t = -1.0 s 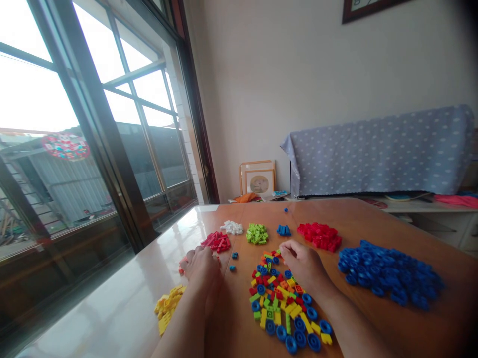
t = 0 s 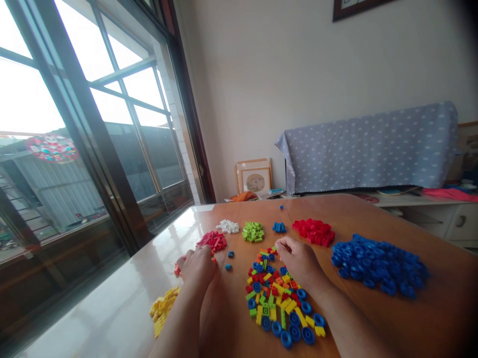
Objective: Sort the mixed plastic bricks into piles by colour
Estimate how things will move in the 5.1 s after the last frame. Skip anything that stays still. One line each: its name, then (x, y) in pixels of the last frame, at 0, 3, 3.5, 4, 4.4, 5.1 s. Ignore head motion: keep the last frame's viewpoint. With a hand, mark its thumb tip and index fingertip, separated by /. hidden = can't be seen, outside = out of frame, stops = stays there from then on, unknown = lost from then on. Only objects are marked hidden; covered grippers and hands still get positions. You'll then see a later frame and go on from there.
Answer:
left hand: (209, 262)/(212, 258) (244, 248)/(243, 249) (234, 255)/(236, 249) (233, 260)/(236, 260) (241, 255)/(240, 253) (252, 273)/(257, 273)
right hand: (279, 245)/(278, 252) (295, 229)/(291, 233) (296, 229)/(291, 232) (295, 230)/(291, 234) (294, 230)/(291, 234) (305, 249)/(306, 255)

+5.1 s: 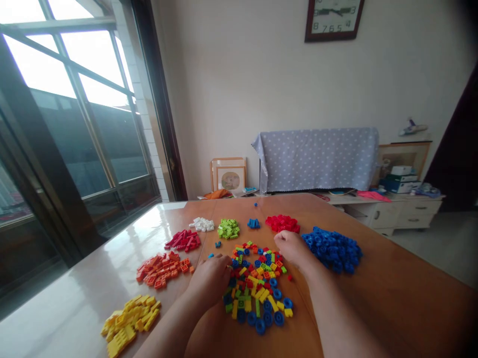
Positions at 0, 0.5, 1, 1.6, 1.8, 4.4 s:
right hand: (277, 242)/(278, 248) (274, 265)/(274, 267) (272, 263)/(272, 264) (272, 264)/(272, 264) (271, 264)/(270, 263) (270, 252)/(269, 253)

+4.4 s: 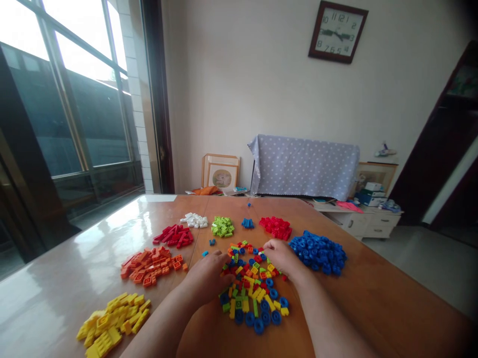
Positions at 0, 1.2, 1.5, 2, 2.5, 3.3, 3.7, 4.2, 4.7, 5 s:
small dark red bricks: hidden hidden hidden hidden (233, 256) (217, 242) (202, 240) (186, 236) (196, 231) (186, 235)
left hand: (232, 277)/(232, 267) (222, 272)/(227, 272) (224, 273)/(227, 270) (222, 271)/(229, 267) (231, 255)/(230, 247) (195, 235)/(194, 234) (138, 235)/(150, 234) (89, 253)/(109, 249) (83, 256)/(106, 250) (87, 253)/(110, 248)
right hand: (266, 252)/(265, 254) (247, 269)/(242, 269) (242, 272)/(238, 271) (240, 275)/(239, 273) (236, 260)/(236, 251) (219, 241)/(223, 245) (203, 239)/(207, 241) (181, 230)/(183, 229) (191, 219)/(192, 223) (185, 214)/(185, 219)

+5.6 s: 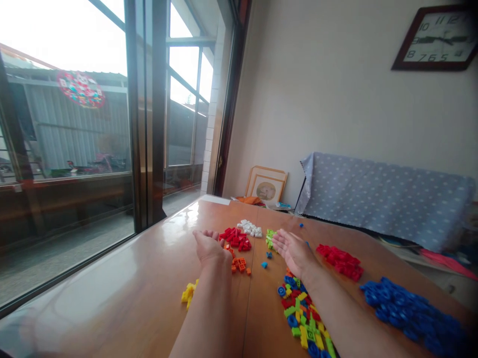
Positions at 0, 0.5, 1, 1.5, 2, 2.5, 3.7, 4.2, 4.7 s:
round blue brick: hidden (316, 277) (316, 277) (332, 282) (361, 299) hidden hidden hidden hidden
lime green brick: hidden hidden hidden hidden (333, 285) (333, 285) (327, 284) (310, 254) (287, 241)
left hand: (198, 230)/(209, 231) (235, 227)/(242, 228) (263, 234)/(261, 236) (267, 236)/(264, 237) (264, 234)/(262, 236) (265, 235)/(262, 237) (270, 237)/(266, 238) (252, 232)/(252, 233) (251, 233)/(251, 234)
right hand: (281, 231)/(278, 232) (341, 266)/(338, 265) (335, 286)/(335, 288) (340, 286)/(341, 288) (362, 281)/(355, 275) (360, 283)/(357, 276) (330, 285)/(338, 294) (312, 257)/(311, 256) (287, 243)/(287, 239)

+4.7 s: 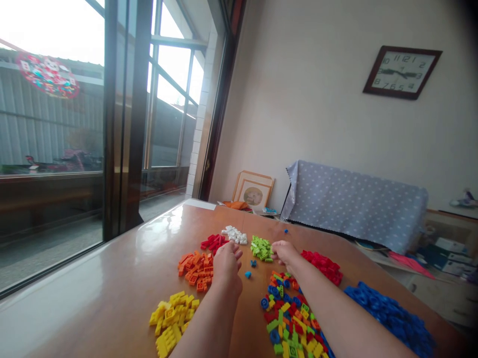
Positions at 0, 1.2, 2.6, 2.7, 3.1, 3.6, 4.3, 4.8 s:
round blue brick: hidden hidden (304, 288) (304, 288) (302, 285) (376, 294) (375, 301) hidden

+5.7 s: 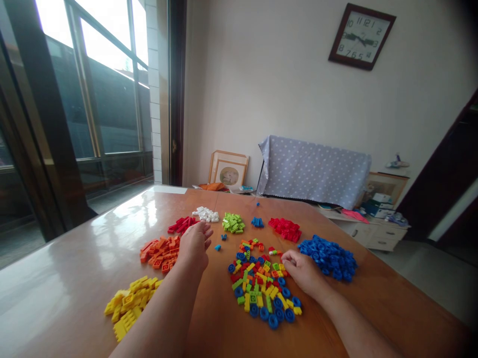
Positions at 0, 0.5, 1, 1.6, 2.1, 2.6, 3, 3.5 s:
lime green brick: (273, 253) (273, 253) (273, 253) (273, 253) (261, 238) (242, 222) hidden hidden
right hand: (285, 262)/(282, 263) (277, 266)/(278, 269) (283, 256)/(286, 257) (283, 254)/(281, 253) (263, 242)/(261, 241) (242, 222)/(242, 222) (249, 224)/(248, 223) (287, 245)/(289, 250)

